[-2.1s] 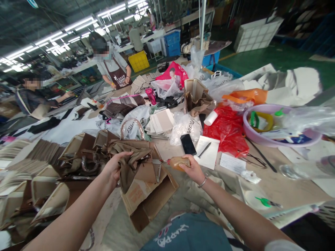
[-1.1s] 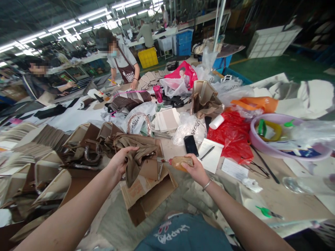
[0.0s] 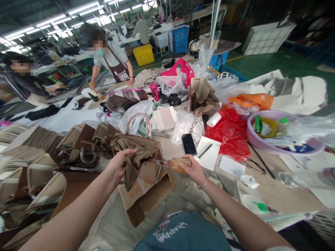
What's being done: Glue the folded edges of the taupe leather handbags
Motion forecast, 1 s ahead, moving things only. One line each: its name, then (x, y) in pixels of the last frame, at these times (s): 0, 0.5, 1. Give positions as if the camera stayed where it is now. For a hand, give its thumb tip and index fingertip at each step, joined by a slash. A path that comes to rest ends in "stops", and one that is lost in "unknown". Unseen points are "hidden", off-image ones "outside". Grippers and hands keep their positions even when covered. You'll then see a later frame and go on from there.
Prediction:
amber glue squeeze bottle: (180, 165) (181, 169) (178, 171)
right hand: (181, 164)/(183, 160) (183, 168)/(185, 163) (181, 172)/(182, 167)

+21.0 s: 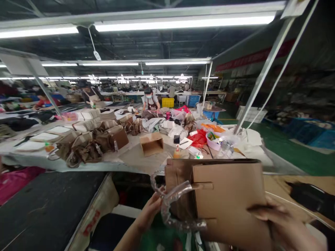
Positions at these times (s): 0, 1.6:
taupe leather handbag with wrapped handles: (217, 201) (151, 126)
left hand: (161, 200)/(165, 190) (141, 114)/(143, 116)
right hand: (244, 203)/(238, 193) (160, 121)/(161, 120)

